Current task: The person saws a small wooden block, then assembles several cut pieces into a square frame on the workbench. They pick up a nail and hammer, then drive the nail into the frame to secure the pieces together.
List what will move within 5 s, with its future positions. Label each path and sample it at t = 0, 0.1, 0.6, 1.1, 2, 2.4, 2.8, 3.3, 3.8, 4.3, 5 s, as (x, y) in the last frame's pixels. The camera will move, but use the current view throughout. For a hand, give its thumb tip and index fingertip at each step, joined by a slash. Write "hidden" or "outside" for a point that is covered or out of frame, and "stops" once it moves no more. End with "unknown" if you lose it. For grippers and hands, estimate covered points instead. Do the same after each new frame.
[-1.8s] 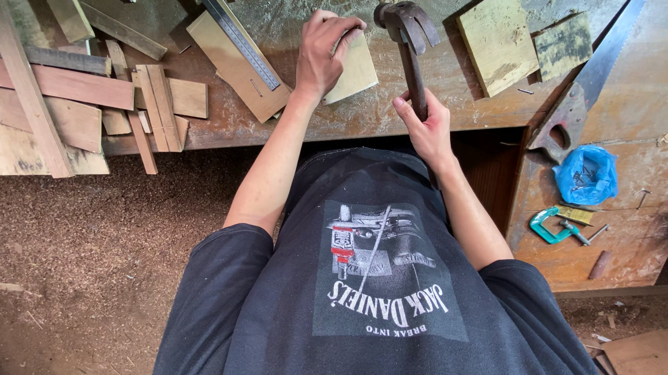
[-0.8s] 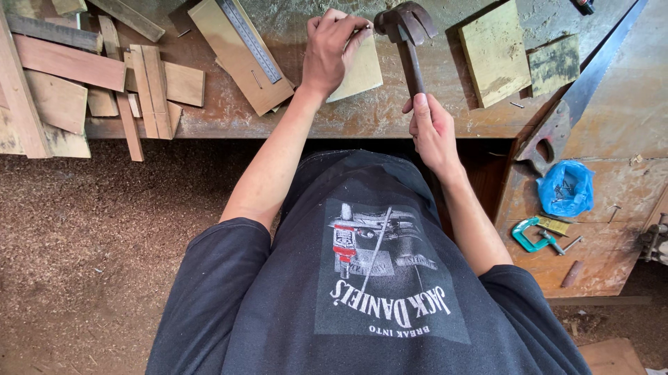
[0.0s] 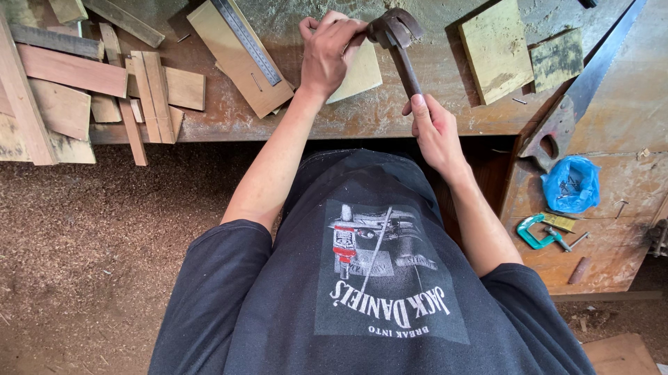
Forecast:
claw hammer: (402, 63) (403, 62) (402, 64) (399, 64) (407, 60) (412, 64) (416, 62) (419, 67) (418, 69) (414, 60) (397, 72)
small square wooden frame: (356, 69) (356, 68) (355, 69) (356, 69) (352, 68) (354, 70) (355, 70) (351, 71) (343, 77) (348, 75) (352, 76)
left hand: (362, 31)/(365, 26) (362, 32)/(365, 27) (364, 34)/(364, 28) (365, 37)/(364, 31) (368, 39)/(366, 33) (369, 42)/(367, 37) (368, 44)/(367, 39) (372, 50)/(367, 26) (367, 110)/(345, 32) (372, 114)/(348, 34) (382, 105)/(352, 33)
right hand: (417, 98)/(406, 113) (417, 99)/(407, 114) (416, 100)/(406, 117) (413, 101)/(407, 120) (418, 101)/(411, 120) (419, 102)/(412, 120) (419, 103)/(415, 123) (434, 108)/(423, 129) (438, 108)/(427, 131) (436, 103)/(429, 124) (415, 108)/(412, 130)

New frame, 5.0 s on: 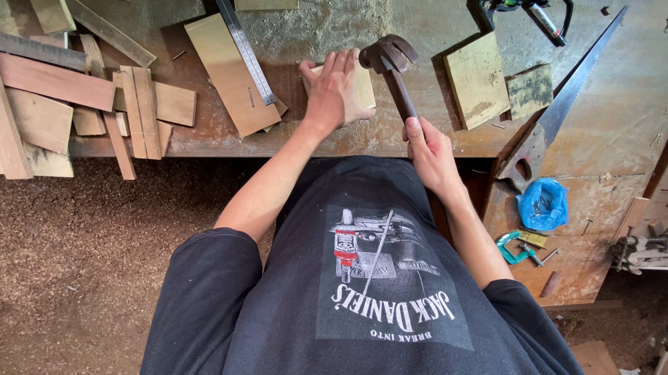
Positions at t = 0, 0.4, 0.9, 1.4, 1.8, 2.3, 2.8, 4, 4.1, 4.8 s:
claw hammer: (396, 85) (388, 89) (395, 91) (400, 86) (395, 94) (413, 85) (401, 86) (395, 98) (397, 96) (400, 88)
left hand: (374, 117)/(350, 48) (372, 115)/(348, 48) (370, 115)/(350, 51) (367, 116)/(349, 52) (369, 117)/(349, 51) (364, 72)/(362, 43) (362, 63)/(357, 61) stops
right hand: (411, 118)/(406, 140) (406, 119)/(407, 141) (410, 123)/(407, 142) (411, 123)/(407, 140) (406, 130)/(403, 143) (422, 122)/(410, 141) (413, 121)/(404, 139) (406, 131)/(410, 143) (408, 128)/(410, 141) (413, 121)/(411, 138)

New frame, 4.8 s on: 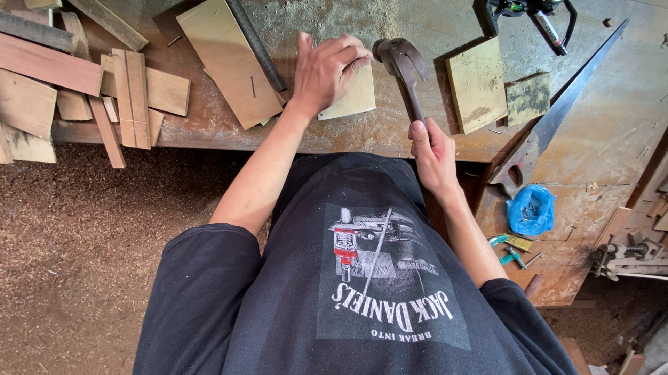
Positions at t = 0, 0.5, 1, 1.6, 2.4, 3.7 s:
claw hammer: (407, 89) (412, 83) (410, 87) (398, 88) (431, 92) (420, 93)

